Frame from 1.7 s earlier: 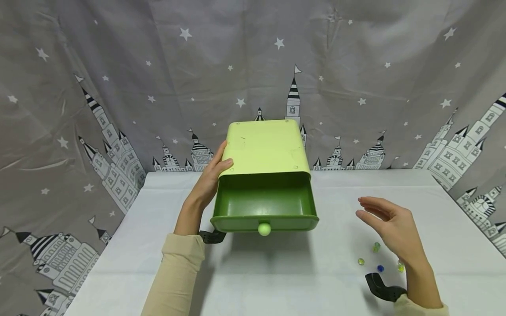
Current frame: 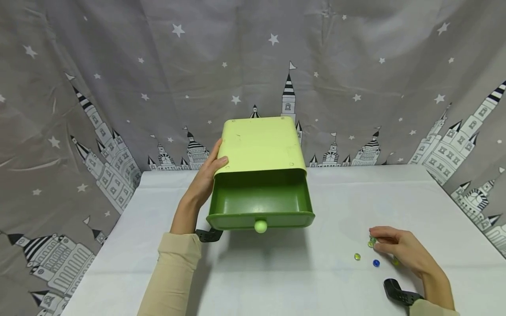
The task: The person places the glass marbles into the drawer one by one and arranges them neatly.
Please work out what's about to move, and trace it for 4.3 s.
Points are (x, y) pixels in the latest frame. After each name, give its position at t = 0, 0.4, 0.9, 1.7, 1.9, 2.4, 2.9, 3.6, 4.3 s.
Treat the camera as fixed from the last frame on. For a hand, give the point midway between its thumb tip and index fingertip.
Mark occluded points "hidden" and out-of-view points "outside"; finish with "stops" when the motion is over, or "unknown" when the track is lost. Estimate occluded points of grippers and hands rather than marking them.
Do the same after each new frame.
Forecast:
teal-green glass marble: (373, 240) (373, 239) (373, 238) (371, 236) (371, 235) (370, 229) (359, 212) (332, 207) (310, 196)
right hand: (359, 238) (359, 239) (359, 238) (357, 235) (357, 235) (358, 230) (346, 214) (320, 211) (297, 199)

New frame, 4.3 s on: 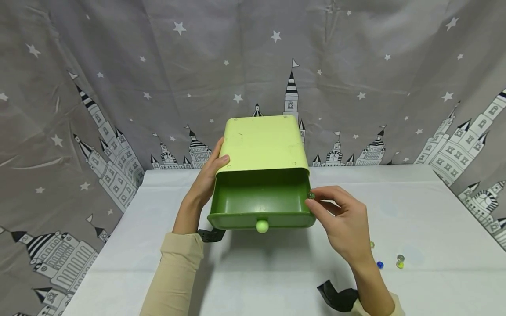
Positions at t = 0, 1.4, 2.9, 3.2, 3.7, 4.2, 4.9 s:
teal-green glass marble: (311, 196) (298, 195) hidden hidden hidden hidden hidden
right hand: (298, 199) (286, 197) (285, 205) (298, 203) (305, 207) (309, 209) (341, 223)

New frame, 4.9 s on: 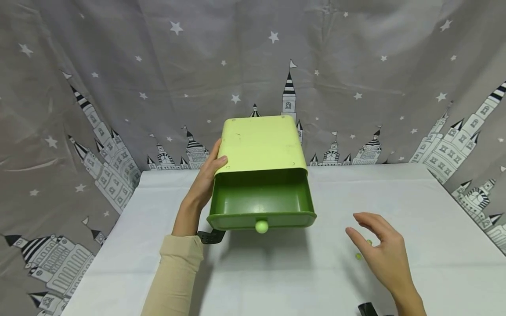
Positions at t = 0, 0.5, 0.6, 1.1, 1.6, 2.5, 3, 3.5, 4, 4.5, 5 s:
yellow-green glass marble: (358, 255) (358, 255) (358, 255) (358, 255) (358, 255) (359, 255) (359, 254) (356, 244) (363, 241) (366, 235) (343, 205)
right hand: (340, 222) (357, 236) (356, 237) (348, 244) (347, 251) (348, 256) (347, 254) (345, 245) (350, 241) (354, 237) (330, 209)

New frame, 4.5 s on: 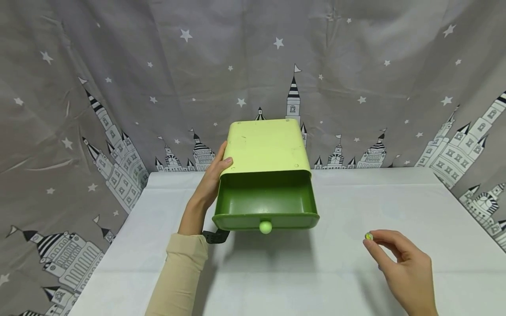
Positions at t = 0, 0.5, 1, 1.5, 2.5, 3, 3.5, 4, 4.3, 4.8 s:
yellow-green glass marble: (368, 236) (345, 206) (286, 187) (281, 185) hidden hidden hidden hidden hidden hidden
right hand: (357, 239) (332, 210) (275, 191) (270, 189) (281, 191) (309, 189) (342, 198) (358, 221) (364, 231) (365, 240)

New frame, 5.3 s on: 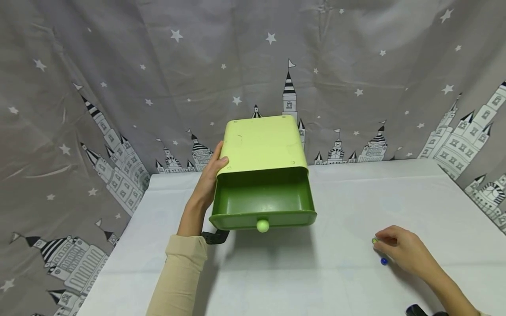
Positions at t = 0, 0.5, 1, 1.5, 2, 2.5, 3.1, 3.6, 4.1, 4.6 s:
yellow-green glass marble: (375, 241) (375, 240) (374, 240) (376, 240) (375, 240) (376, 240) (378, 229) (369, 210) (332, 193) (282, 183)
right hand: (364, 241) (364, 243) (364, 243) (365, 242) (365, 241) (365, 241) (366, 229) (357, 211) (323, 196) (274, 189)

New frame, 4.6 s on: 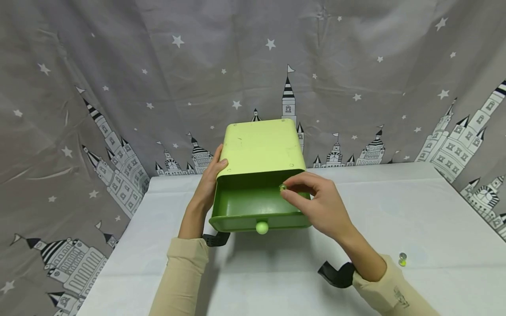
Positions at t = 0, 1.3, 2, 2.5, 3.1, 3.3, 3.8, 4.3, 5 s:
right hand: (274, 191) (277, 194) (306, 207) (348, 222) (383, 228) (386, 231) (391, 242) (392, 253) (390, 254)

